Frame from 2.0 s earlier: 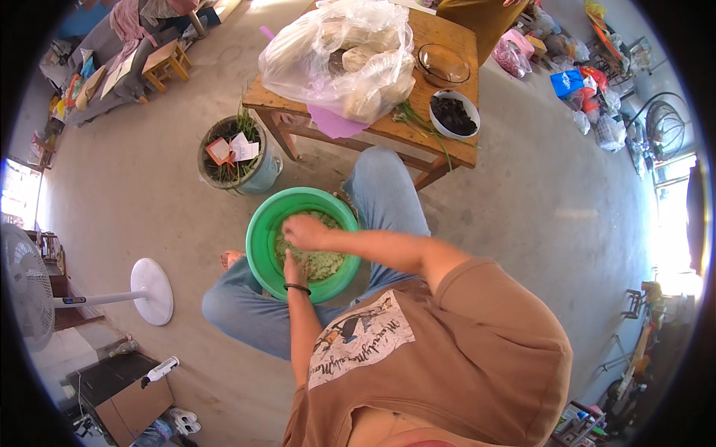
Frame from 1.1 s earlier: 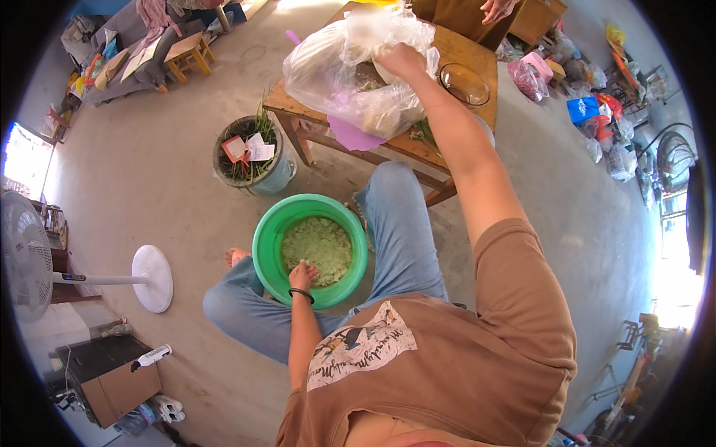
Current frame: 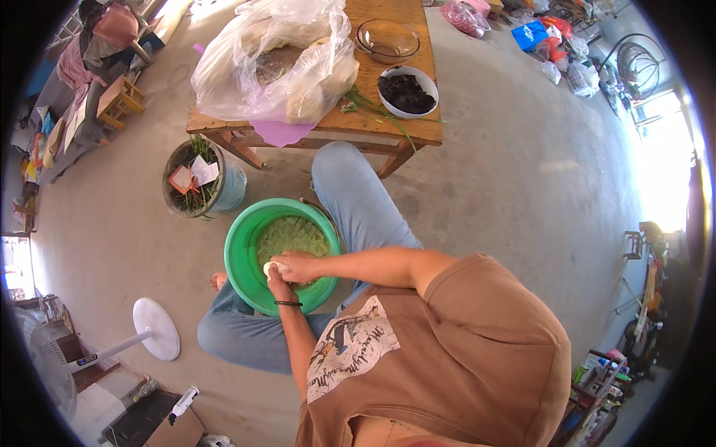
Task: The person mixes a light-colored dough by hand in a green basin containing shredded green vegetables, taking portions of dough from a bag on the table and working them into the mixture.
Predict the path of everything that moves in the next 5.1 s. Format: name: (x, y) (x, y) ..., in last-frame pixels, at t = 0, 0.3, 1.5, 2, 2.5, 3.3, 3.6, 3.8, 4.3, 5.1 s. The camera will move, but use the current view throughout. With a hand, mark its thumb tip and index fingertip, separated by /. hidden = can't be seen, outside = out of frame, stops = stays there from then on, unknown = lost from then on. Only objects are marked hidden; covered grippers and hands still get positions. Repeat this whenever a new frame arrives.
round white steamed bun: (273, 268) (274, 268) (288, 271) (283, 269) (289, 265) (276, 266) (289, 258) (292, 255) (276, 260) (277, 264)
left hand: (270, 265)/(279, 260) (279, 262)/(284, 263) (270, 264)/(276, 262) (272, 266)/(284, 256) (280, 262)/(284, 255) (277, 261)/(281, 258) (287, 261)/(279, 252) (301, 260)/(281, 247) (285, 264)/(268, 253) (283, 266)/(275, 256)
right hand: (283, 279)/(273, 264) (283, 268)/(278, 262) (295, 261)/(284, 259) (291, 278)/(282, 269) (289, 256)/(286, 253) (284, 267)/(283, 261) (294, 247)/(289, 242) (298, 242)/(295, 241) (279, 254)/(275, 259) (278, 256)/(283, 259)

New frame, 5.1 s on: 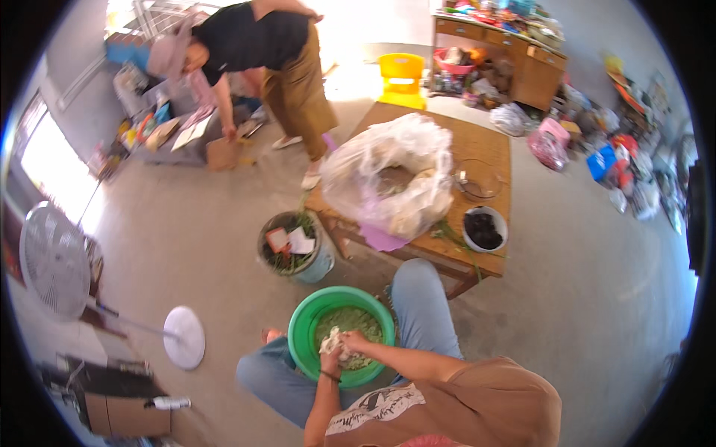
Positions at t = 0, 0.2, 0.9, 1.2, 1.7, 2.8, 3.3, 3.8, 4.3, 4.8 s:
round white steamed bun: (333, 342) (335, 347) (333, 345) (335, 345) (336, 345) (345, 343) (344, 344) (348, 348) (345, 343) (351, 331)
left hand: (339, 345)/(334, 335) (337, 347)/(337, 341) (342, 346)/(339, 339) (343, 344)/(343, 342) (334, 344)/(338, 344) (356, 346)/(348, 338) (347, 345)/(349, 342) (358, 350)/(356, 348) (350, 343)/(337, 332) (367, 337)/(348, 325)
right hand: (337, 336)/(339, 340) (334, 339)/(338, 342) (343, 351)/(341, 345) (346, 346)/(347, 344) (344, 342)/(343, 341) (350, 332)/(342, 334) (349, 336)/(347, 331) stops

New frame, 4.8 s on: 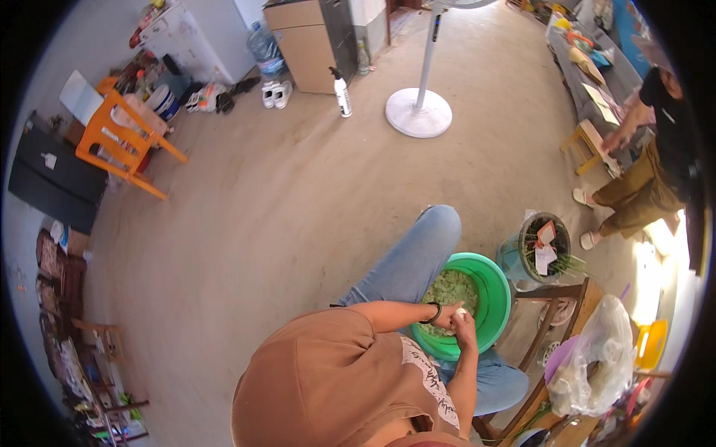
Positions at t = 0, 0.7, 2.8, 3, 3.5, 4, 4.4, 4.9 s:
round white steamed bun: (461, 313) (451, 293) (448, 290) (455, 306) (463, 308) (458, 311) (447, 304) (437, 299)
left hand: (450, 327)/(463, 307) (446, 302)/(452, 299) (438, 306)/(448, 303) (469, 312)/(469, 314) (467, 297)/(467, 298) (467, 307)/(466, 307) (456, 303)/(449, 311) (445, 292)/(446, 294)
right hand: (454, 313)/(453, 312) (450, 297)/(454, 296) (442, 302)/(445, 297) (457, 318)/(458, 311) (454, 311)/(457, 301) (451, 314)/(457, 302) (449, 316)/(452, 311) (443, 311)/(440, 308)

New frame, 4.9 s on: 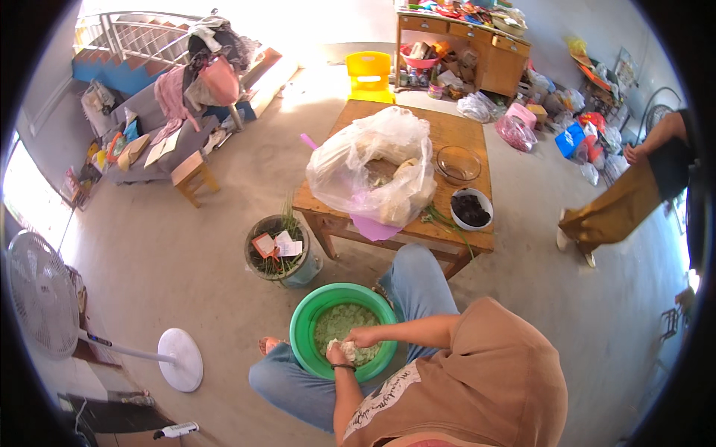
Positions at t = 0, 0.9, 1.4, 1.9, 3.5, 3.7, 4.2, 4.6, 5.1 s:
round white steamed bun: (343, 350) (346, 333) (344, 334) (351, 338) hidden hidden hidden hidden hidden
small scrap of steamed bun: hidden hidden hidden hidden hidden hidden (384, 156) (361, 307) (349, 330)
left hand: (336, 341)/(338, 340) (344, 332)/(354, 329) (343, 336)/(345, 333) (347, 339)/(350, 336) (342, 337)/(345, 339) (344, 337)/(347, 339) (346, 336)/(350, 339) (348, 328)/(349, 322) (356, 334)/(350, 329)
right hand: (352, 346)/(350, 347) (352, 333)/(343, 326) (354, 324)/(349, 324) (356, 332)/(351, 327) (390, 194)/(401, 186) (388, 194)/(391, 186) (386, 155)/(384, 150) (362, 306)/(354, 303) (354, 327)/(349, 324)

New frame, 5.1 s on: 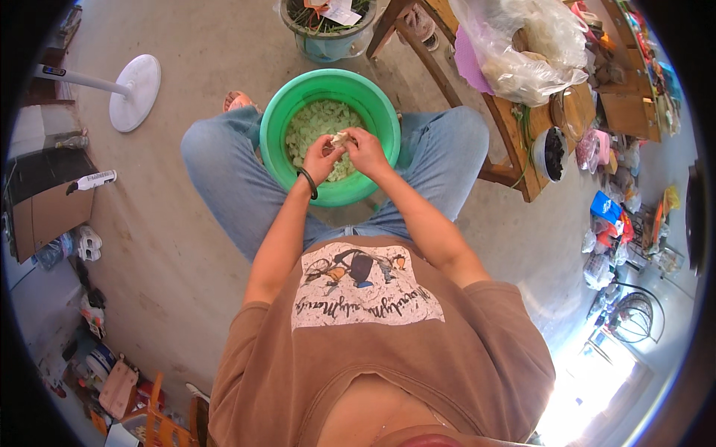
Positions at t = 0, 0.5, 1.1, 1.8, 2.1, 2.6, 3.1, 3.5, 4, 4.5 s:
oblong beige steamed bun: hidden hidden (539, 64) (543, 61) (553, 43) (343, 142) (332, 148) (333, 148) (333, 134) (323, 140)
left hand: (343, 150)/(340, 140) (334, 146)/(335, 139) (325, 144)/(320, 140) (327, 145)/(323, 144) (329, 143)/(325, 143) (327, 128)/(337, 129) (321, 129)/(327, 138) (316, 130)/(322, 141) (309, 126)/(317, 127) (300, 122)/(315, 127)
right hand: (348, 142)/(345, 134) (342, 136)/(345, 137) (343, 131)/(346, 130) (507, 58)/(514, 54) (554, 48)/(570, 52) (353, 136)/(359, 140) (326, 158)/(334, 136) (327, 148)/(333, 138) (325, 145)/(335, 126) (315, 159)/(324, 131)

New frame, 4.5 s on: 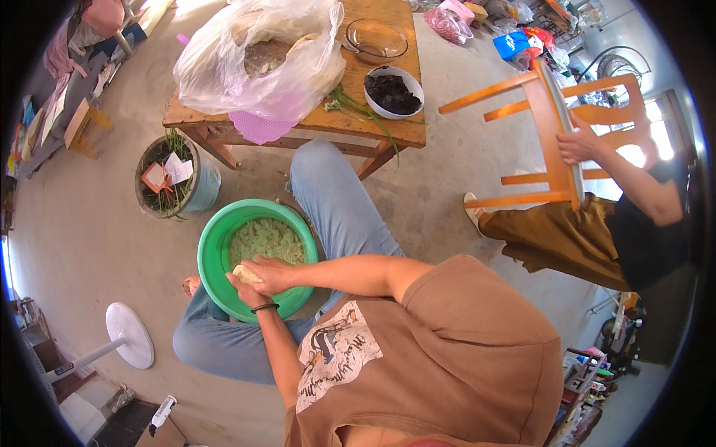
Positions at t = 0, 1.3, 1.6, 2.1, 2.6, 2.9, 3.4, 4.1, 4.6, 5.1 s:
oblong beige steamed bun: (248, 275) (282, 293) (286, 296) (285, 294) (293, 294) (284, 291) (287, 290) stops
left hand: (227, 276)/(242, 265) (267, 269)/(272, 273) (265, 265)/(272, 274) (266, 268)/(269, 261) (281, 269)/(276, 259) (268, 274)/(267, 264) (270, 270)/(269, 265) (269, 269)/(260, 260) (284, 264)/(274, 257) (272, 267)/(266, 260)
right hand: (258, 289)/(245, 266) (271, 275)/(261, 268) (268, 273)/(263, 270) (271, 270)/(267, 268) (265, 252)/(268, 257) (266, 275)/(260, 270) (275, 264)/(263, 261) (272, 265)/(260, 261) (268, 243)/(272, 250) (269, 256)/(262, 256)

